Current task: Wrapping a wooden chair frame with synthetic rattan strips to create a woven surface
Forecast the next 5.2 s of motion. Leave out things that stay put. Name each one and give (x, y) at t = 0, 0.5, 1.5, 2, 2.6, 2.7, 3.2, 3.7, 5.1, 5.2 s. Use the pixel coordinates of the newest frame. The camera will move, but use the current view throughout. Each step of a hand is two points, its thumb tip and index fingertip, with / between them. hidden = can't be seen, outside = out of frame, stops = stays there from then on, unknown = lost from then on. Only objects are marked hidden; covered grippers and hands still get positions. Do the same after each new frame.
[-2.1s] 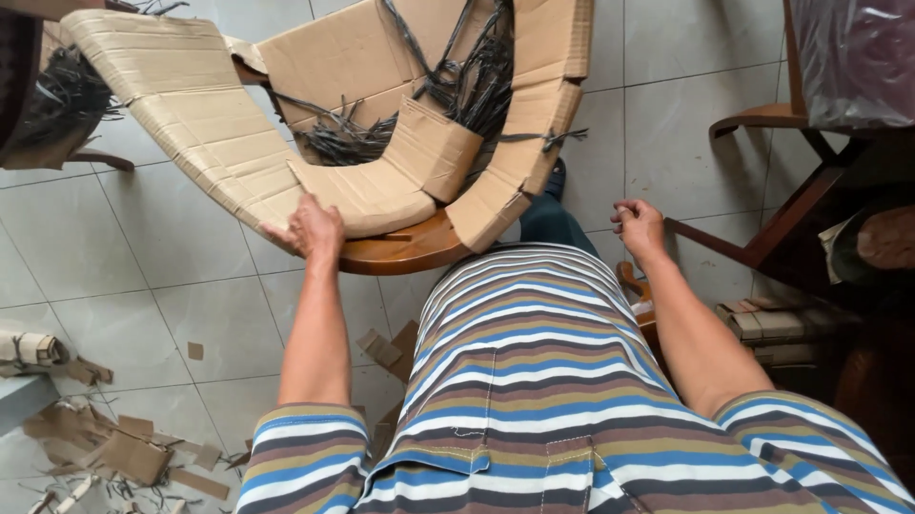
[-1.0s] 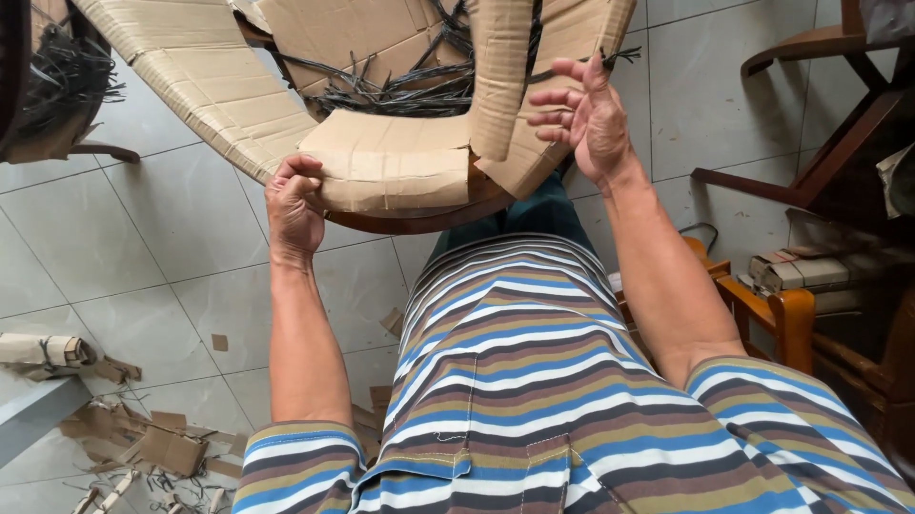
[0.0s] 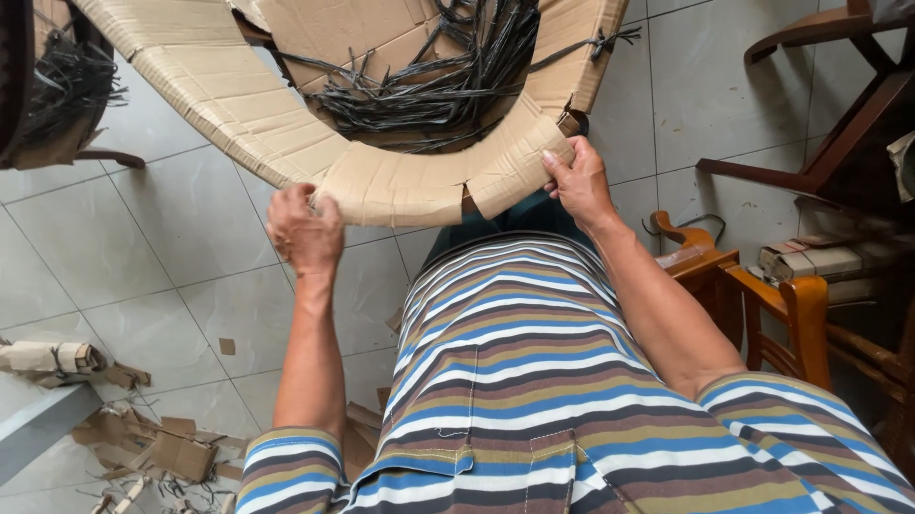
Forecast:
creased cardboard padding strip: (450, 186) (455, 180) (452, 181) (449, 187) (447, 186) (448, 185) (440, 179) (425, 171) (435, 188) (433, 188)
black plastic tying strip: hidden hidden hidden hidden hidden hidden hidden hidden (432, 66) (438, 116)
left hand: (332, 200)/(320, 191) (483, 218)/(462, 185) (480, 219)/(480, 176) (444, 232)/(434, 192) (439, 187)/(418, 200) (437, 188)/(415, 198) (425, 194)/(408, 200) (411, 188)/(396, 197) (415, 196)/(409, 194) (410, 185)/(414, 188)
right hand: (545, 152)/(552, 150) (549, 152)/(569, 145) (482, 176)/(491, 159) (482, 208)/(485, 171) (488, 205)/(485, 172) (489, 203)/(486, 174) (461, 153)/(466, 151) (457, 161)/(453, 163) (441, 69)/(436, 84) (439, 112)/(436, 127)

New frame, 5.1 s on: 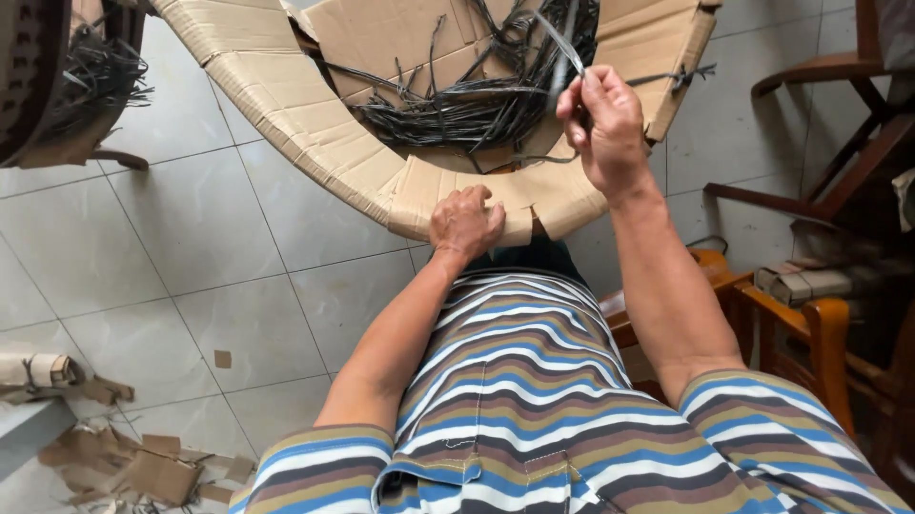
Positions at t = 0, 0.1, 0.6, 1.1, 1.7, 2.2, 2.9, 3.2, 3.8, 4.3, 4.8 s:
creased cardboard padding strip: (518, 197) (519, 197) (523, 191) (530, 191) (532, 193) (537, 193) (541, 199) (526, 204) (529, 198) (552, 185) (545, 183)
black plastic tying strip: (575, 74) (572, 124) (536, 189) (510, 172) (507, 180) (512, 189) (550, 186) (534, 193) (688, 282) (653, 194) hidden
left hand: (499, 205)/(488, 202) (499, 193)/(495, 196) (524, 201)/(528, 204) (513, 213)/(521, 205) (506, 183)/(511, 179) (520, 203)/(524, 198) (505, 172)/(511, 172) (472, 155)/(486, 160) (530, 185)/(521, 182) (583, 183)/(584, 171) (579, 154)/(556, 152)
right hand: (584, 79)/(577, 93) (574, 120)/(568, 136) (516, 234)/(512, 231) (511, 183)/(507, 175) (508, 187)/(519, 161) (495, 183)/(488, 155) (489, 195)/(495, 198) (550, 212)/(547, 217) (805, 307)/(786, 296) (659, 214)/(649, 211) (610, 152)/(614, 165)

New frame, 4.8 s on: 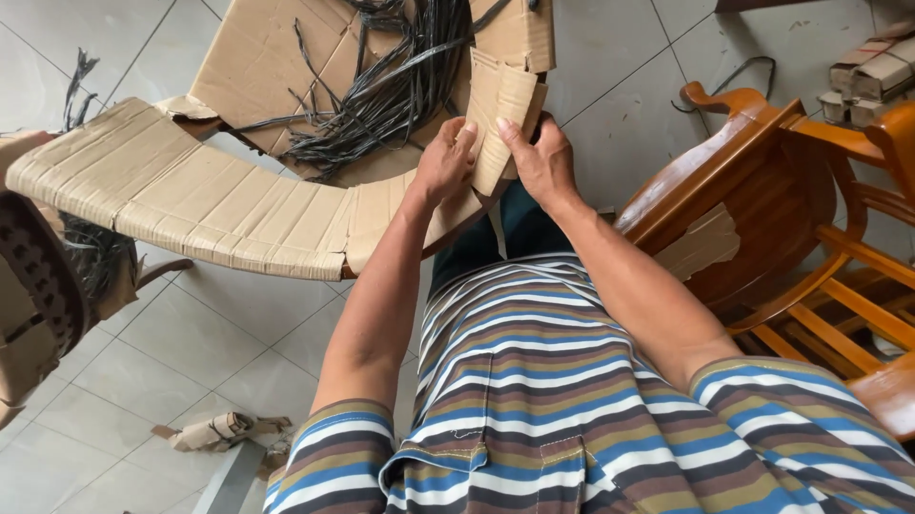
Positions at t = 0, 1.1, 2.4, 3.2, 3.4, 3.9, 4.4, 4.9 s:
creased cardboard padding strip: (460, 174) (472, 177) (441, 190) (476, 180) (480, 186) (473, 194) (466, 202) (465, 199)
black plastic tying strip: hidden hidden (526, 121) (522, 149) (518, 153) (525, 154) (534, 149) (524, 142)
left hand: (479, 126)/(467, 124) (478, 96)/(472, 119) (463, 104)/(464, 116) (443, 109)/(453, 127) (453, 111)/(465, 136) (468, 118)/(481, 135) (529, 142)/(531, 146) (526, 145)/(528, 143)
right hand: (497, 121)/(522, 118) (544, 96)/(530, 117) (480, 136)/(469, 140) (537, 144)/(531, 168) (522, 149)/(523, 169) (512, 150)/(521, 160) (534, 156)/(534, 151) (534, 141)/(539, 145)

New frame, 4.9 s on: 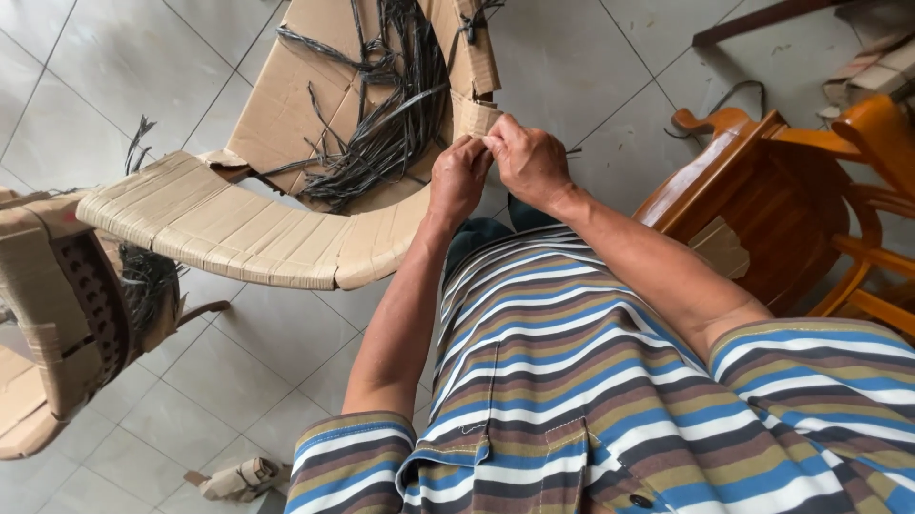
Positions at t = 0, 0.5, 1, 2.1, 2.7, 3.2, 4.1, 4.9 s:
creased cardboard padding strip: (437, 196) (434, 195) (440, 197) (453, 194) stops
black plastic tying strip: (486, 143) (487, 145) (476, 119) (510, 134) (490, 140) (483, 147) (478, 138) (481, 138)
left hand: (490, 147)/(494, 146) (492, 146)/(496, 148) (490, 143)/(500, 149) (483, 137)/(482, 150) (474, 138)/(458, 162) (477, 121)/(464, 154) (471, 124)/(462, 118) (475, 128)/(466, 121)
right hand: (490, 138)/(497, 142) (500, 150)/(491, 142) (492, 82)/(487, 95) (551, 111)/(557, 130) (488, 155)/(479, 120) (481, 154)/(491, 137) (485, 144)/(487, 147) (487, 143)/(492, 147)

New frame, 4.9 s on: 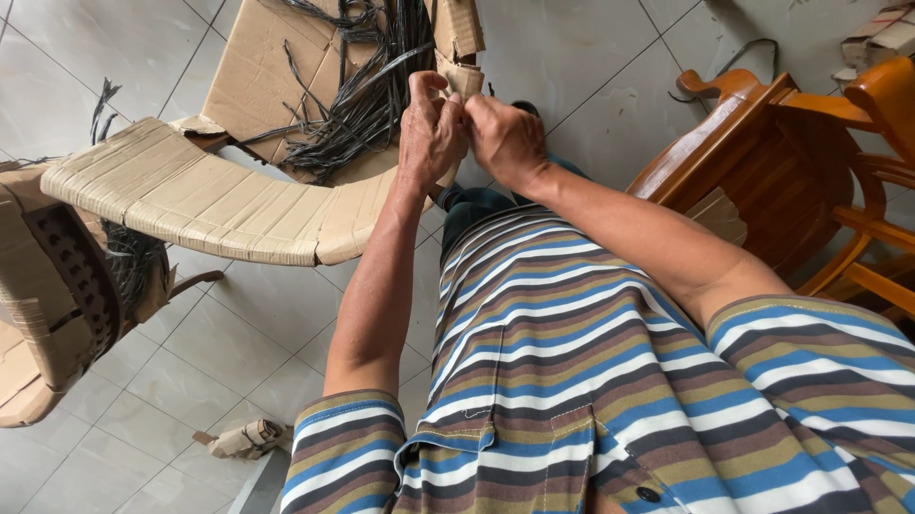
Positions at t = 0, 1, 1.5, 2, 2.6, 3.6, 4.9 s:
black plastic tying strip: (460, 109) (457, 118) (456, 119) (456, 130) (461, 128) (459, 128) (476, 122)
left hand: (454, 98)/(444, 90) (469, 132)/(455, 122) (458, 125)/(454, 134) (459, 139)/(446, 144) (441, 140)/(442, 151) (427, 142)/(429, 144) (478, 130)/(476, 124)
right hand: (467, 114)/(473, 117) (464, 130)/(466, 140) (469, 124)/(469, 131) (471, 124)/(477, 126) (483, 123)/(489, 129) (485, 121)/(490, 127) (485, 113)/(499, 126)

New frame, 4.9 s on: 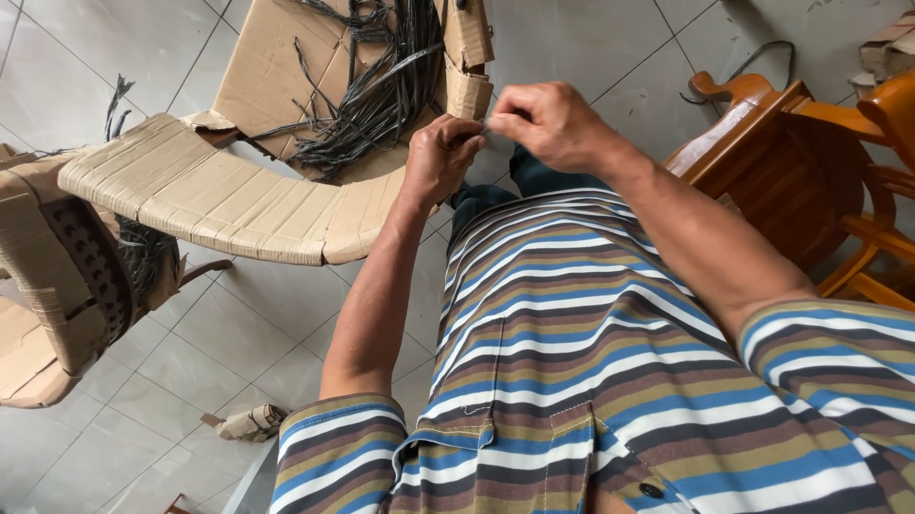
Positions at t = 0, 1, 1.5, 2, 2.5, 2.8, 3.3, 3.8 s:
black plastic tying strip: (483, 130) (464, 117) (459, 110) (465, 110) (456, 116) (463, 112) (464, 118) (478, 130)
left hand: (485, 136)/(483, 130) (472, 128)/(474, 131) (467, 121)/(454, 142) (468, 136)/(452, 117) (464, 138)/(446, 112) (458, 135)/(449, 117) (464, 142)/(467, 124) (462, 141)/(464, 140)
right hand: (492, 123)/(506, 136) (490, 128)/(488, 140) (472, 130)/(477, 125) (480, 122)/(479, 118) (477, 133)/(471, 126) (478, 134)/(475, 134) (474, 129)/(472, 138) (496, 121)/(505, 128)

